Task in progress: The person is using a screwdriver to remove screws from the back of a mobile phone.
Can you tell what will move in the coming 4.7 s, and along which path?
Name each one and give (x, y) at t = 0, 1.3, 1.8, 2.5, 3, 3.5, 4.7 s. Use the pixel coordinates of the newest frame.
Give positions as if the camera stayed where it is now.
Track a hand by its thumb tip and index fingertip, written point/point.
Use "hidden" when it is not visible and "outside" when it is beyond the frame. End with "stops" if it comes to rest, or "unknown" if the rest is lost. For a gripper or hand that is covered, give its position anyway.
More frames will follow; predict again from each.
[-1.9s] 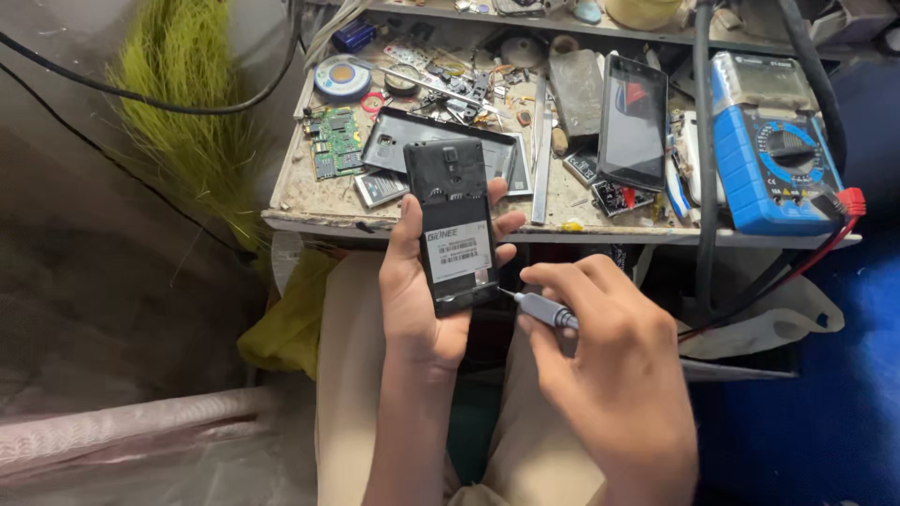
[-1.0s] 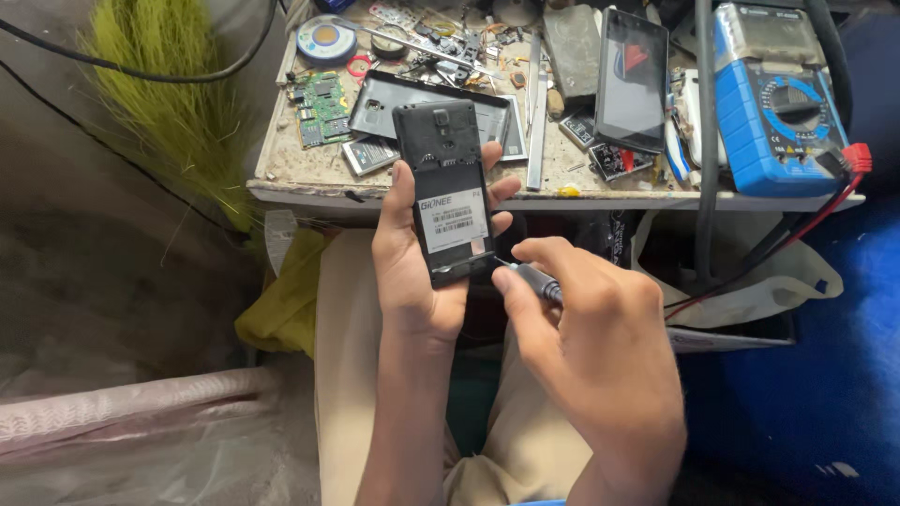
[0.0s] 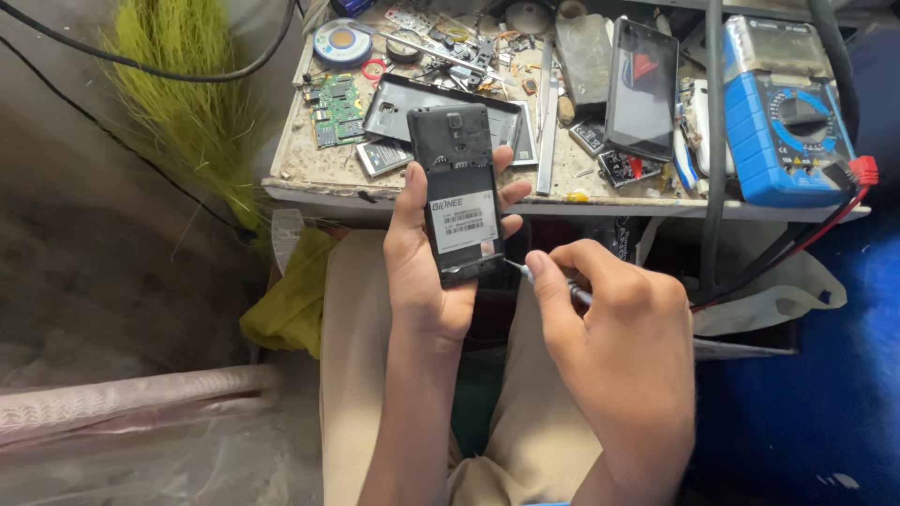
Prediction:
right hand: (533, 263)/(550, 268) (533, 266)/(554, 259) (529, 285)/(553, 259) (530, 268)/(556, 266) (534, 264)/(554, 268) (538, 261)/(557, 267) (533, 288)/(540, 264)

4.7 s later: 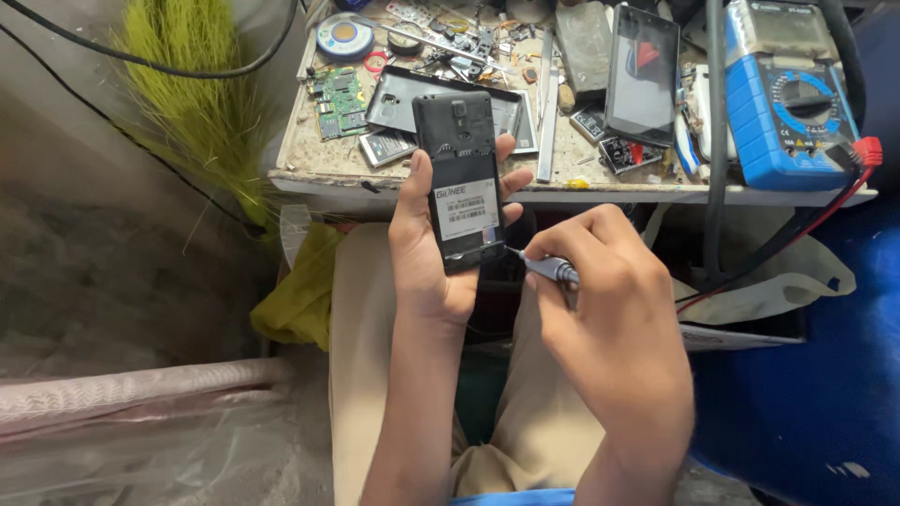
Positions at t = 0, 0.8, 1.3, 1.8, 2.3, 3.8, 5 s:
right hand: (532, 275)/(538, 252) (529, 268)/(537, 249) (527, 253)/(546, 233) (529, 273)/(535, 243) (525, 265)/(533, 249) (524, 269)/(530, 251) (522, 260)/(536, 233)

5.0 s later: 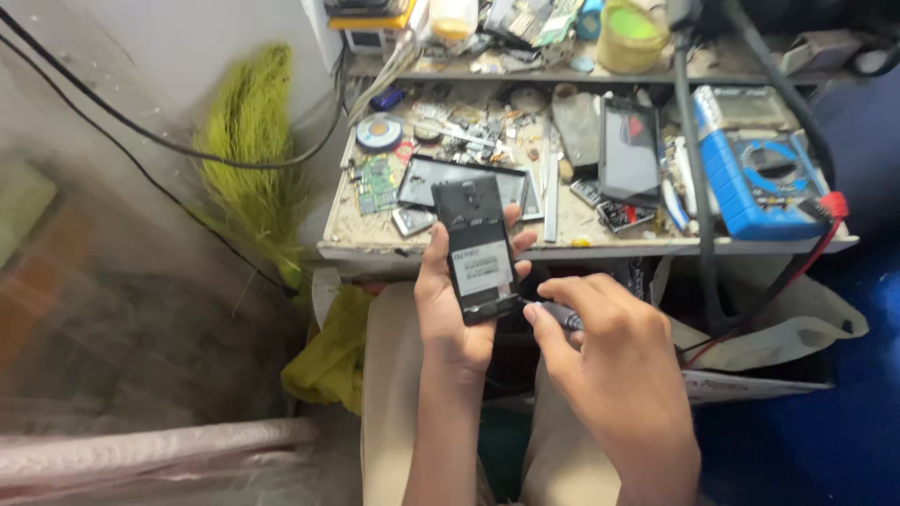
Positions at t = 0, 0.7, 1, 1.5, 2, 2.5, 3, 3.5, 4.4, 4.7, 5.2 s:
small grey precision screwdriver: (560, 313) (568, 313) (567, 317) (574, 322) (558, 318) (565, 319) (553, 317) (554, 318) (559, 323) (562, 326) (570, 332)
right hand: (531, 316)/(542, 292) (536, 299)/(547, 295) (537, 311)/(550, 299) (541, 303)/(556, 300) (534, 323)/(541, 299) (535, 309)/(549, 301) (529, 325)/(538, 296) (530, 318)/(541, 303) (530, 309)/(547, 308) (533, 313)/(550, 314) (532, 305)/(544, 306)

